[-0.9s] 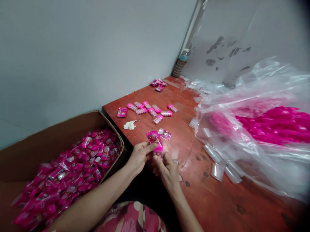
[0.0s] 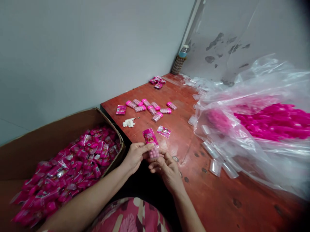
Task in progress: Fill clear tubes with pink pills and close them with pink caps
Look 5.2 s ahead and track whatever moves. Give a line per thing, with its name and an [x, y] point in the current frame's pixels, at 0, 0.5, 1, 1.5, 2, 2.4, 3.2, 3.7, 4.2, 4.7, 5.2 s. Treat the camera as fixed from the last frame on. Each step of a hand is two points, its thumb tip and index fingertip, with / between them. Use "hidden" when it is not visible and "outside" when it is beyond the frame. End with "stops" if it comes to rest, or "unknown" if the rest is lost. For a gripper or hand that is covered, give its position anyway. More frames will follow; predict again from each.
pink-capped tube of pills: [153, 150] [113, 136] hidden hidden hidden hidden hidden hidden hidden hidden hidden
pink printed label sleeve: [150, 138] [110, 135] hidden hidden hidden hidden hidden hidden hidden hidden hidden
pink-capped tube of pills: [157, 117] [157, 117] [157, 117] [157, 117] [157, 117] [158, 116] [156, 148] stops
pink printed label sleeve: hidden [150, 149] [152, 147] [154, 149] [143, 144] [134, 135] [151, 137] [155, 137] [153, 139] [154, 139] [155, 144]
left hand: [154, 146]/[155, 151] [122, 142]/[129, 140] [151, 148]/[154, 144] [155, 148]/[156, 149] [145, 144]/[144, 148] [135, 134]/[134, 135] [153, 140]/[153, 146] [158, 145]/[158, 152] [157, 146]/[158, 151] [158, 147]/[157, 152] [157, 150]/[158, 155]
right hand: [158, 158]/[156, 153] [160, 154]/[160, 153] [166, 152]/[165, 154] [159, 144]/[161, 137] [159, 117]/[161, 120] [154, 118]/[158, 119] [154, 153]/[153, 152] [157, 152]/[155, 154] [155, 155]/[156, 154] [157, 157]/[157, 153] [158, 156]/[160, 154]

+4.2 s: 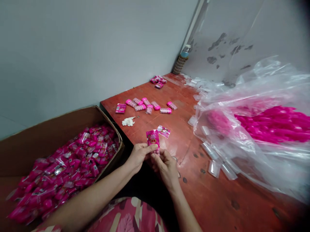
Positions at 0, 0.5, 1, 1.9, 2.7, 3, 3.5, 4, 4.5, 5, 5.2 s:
pink-capped tube of pills: [166, 111] [166, 111] [166, 111] [166, 111] [166, 111] [165, 108] [156, 143] [157, 148] [159, 149] [157, 149] [157, 147]
pink printed label sleeve: hidden hidden hidden [151, 148] [149, 145] [140, 137] [143, 133] [154, 136] [157, 136] [156, 138] [156, 141]
left hand: [157, 146]/[157, 151] [158, 146]/[156, 151] [156, 150]/[157, 155] [148, 146]/[151, 142] [150, 144]/[150, 150] [142, 136]/[140, 139] [143, 132]/[143, 133] [156, 139]/[156, 141] [162, 145]/[160, 151] [159, 146]/[159, 152] [161, 149]/[161, 154]
right hand: [154, 155]/[155, 154] [156, 157]/[156, 153] [156, 156]/[159, 154] [161, 148]/[163, 143] [165, 107]/[169, 113] [162, 109]/[167, 106] [154, 147]/[155, 147] [156, 153]/[154, 157] [158, 153]/[156, 157] [159, 155]/[155, 155] [161, 155]/[161, 153]

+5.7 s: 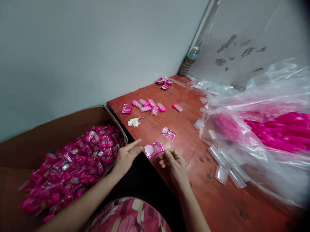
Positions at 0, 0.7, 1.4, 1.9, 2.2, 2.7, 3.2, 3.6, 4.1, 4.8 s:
pink-capped tube of pills: [178, 108] [178, 108] [177, 107] [179, 121] [167, 151] [170, 154] [170, 152] [166, 155] [135, 137] hidden
pink printed label sleeve: [154, 150] [161, 146] [154, 148] [150, 136] [158, 137] [170, 142] [170, 142] [164, 141] [133, 135] hidden
left hand: [140, 146]/[141, 139] [159, 147]/[161, 139] [155, 145]/[155, 151] [149, 133]/[149, 134] [157, 135]/[157, 136] [172, 147]/[170, 151] [174, 153]/[172, 160] [169, 151]/[168, 154] [137, 145]/[145, 144] [155, 147]/[157, 144]
right hand: [166, 151]/[165, 155] [167, 144]/[170, 138] [178, 106]/[178, 106] [177, 122]/[177, 126] [166, 153]/[164, 156] [169, 160]/[166, 161] [169, 159]/[167, 163] [172, 163]/[170, 159] [170, 158]/[171, 157] [169, 151]/[169, 148]

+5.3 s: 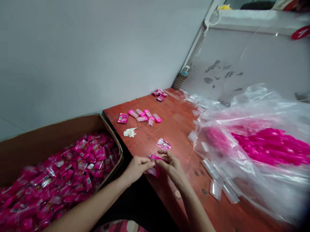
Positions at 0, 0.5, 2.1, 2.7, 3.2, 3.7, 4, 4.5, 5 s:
pink-capped tube of pills: [133, 114] [133, 113] hidden [166, 169] [167, 168] [166, 169] [167, 170] [165, 171] hidden
pink printed label sleeve: [153, 165] [139, 156] [150, 150] [162, 156] [168, 155] [168, 158] [169, 159] [163, 158] hidden
left hand: [155, 163]/[156, 168] [139, 153]/[140, 159] [149, 148]/[149, 149] [162, 156]/[161, 157] [168, 160]/[168, 161] [172, 166]/[169, 170] [174, 171]/[171, 176] [171, 170]/[169, 176] [131, 160]/[137, 154]
right hand: [157, 160]/[158, 154] [131, 116]/[133, 109] unknown

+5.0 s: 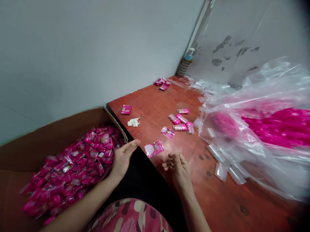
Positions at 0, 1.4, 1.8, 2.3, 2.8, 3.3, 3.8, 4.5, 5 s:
pink-capped tube of pills: [180, 128] [180, 128] [180, 128] [180, 128] [180, 128] [180, 128] [179, 125] [181, 143] [177, 149]
pink printed label sleeve: [155, 149] [155, 149] [155, 148] [155, 146] [158, 144] [159, 157] [153, 148] [159, 147] [163, 153]
left hand: [133, 144]/[140, 140] [138, 122]/[138, 118] [154, 148]/[155, 143] [152, 144]/[155, 140] [153, 143]/[157, 138] [161, 152]/[161, 156] [153, 146]/[153, 149] [161, 145]/[161, 150] [166, 153]/[167, 156]
right hand: [174, 155]/[170, 157] [169, 153]/[168, 150] [167, 153]/[166, 151] [166, 151]/[165, 148] [164, 147]/[166, 142] [164, 149]/[165, 146] [175, 122]/[184, 125] [174, 148]/[173, 145] [171, 153]/[173, 151]

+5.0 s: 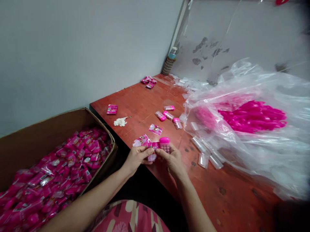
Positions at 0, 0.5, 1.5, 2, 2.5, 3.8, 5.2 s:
pink-capped tube of pills: [165, 144] [172, 151] [178, 152] [173, 166] [171, 165] [163, 162] hidden
pink printed label sleeve: [151, 150] [148, 145] [162, 151] [163, 148] [169, 150] [160, 147] hidden
pink printed label sleeve: hidden hidden [142, 144] [142, 144] [142, 144] [142, 144] [150, 141]
left hand: [154, 150]/[155, 153] [149, 144]/[149, 146] [160, 154]/[159, 153] [161, 146]/[162, 147] [171, 152]/[170, 154] [164, 158]/[163, 162] [147, 148]/[148, 138]
right hand: [158, 150]/[161, 147] [178, 148]/[166, 146] [175, 153]/[175, 153] [174, 173]/[171, 171] [171, 171]/[167, 172] [168, 170]/[164, 166] [153, 144]/[156, 137]

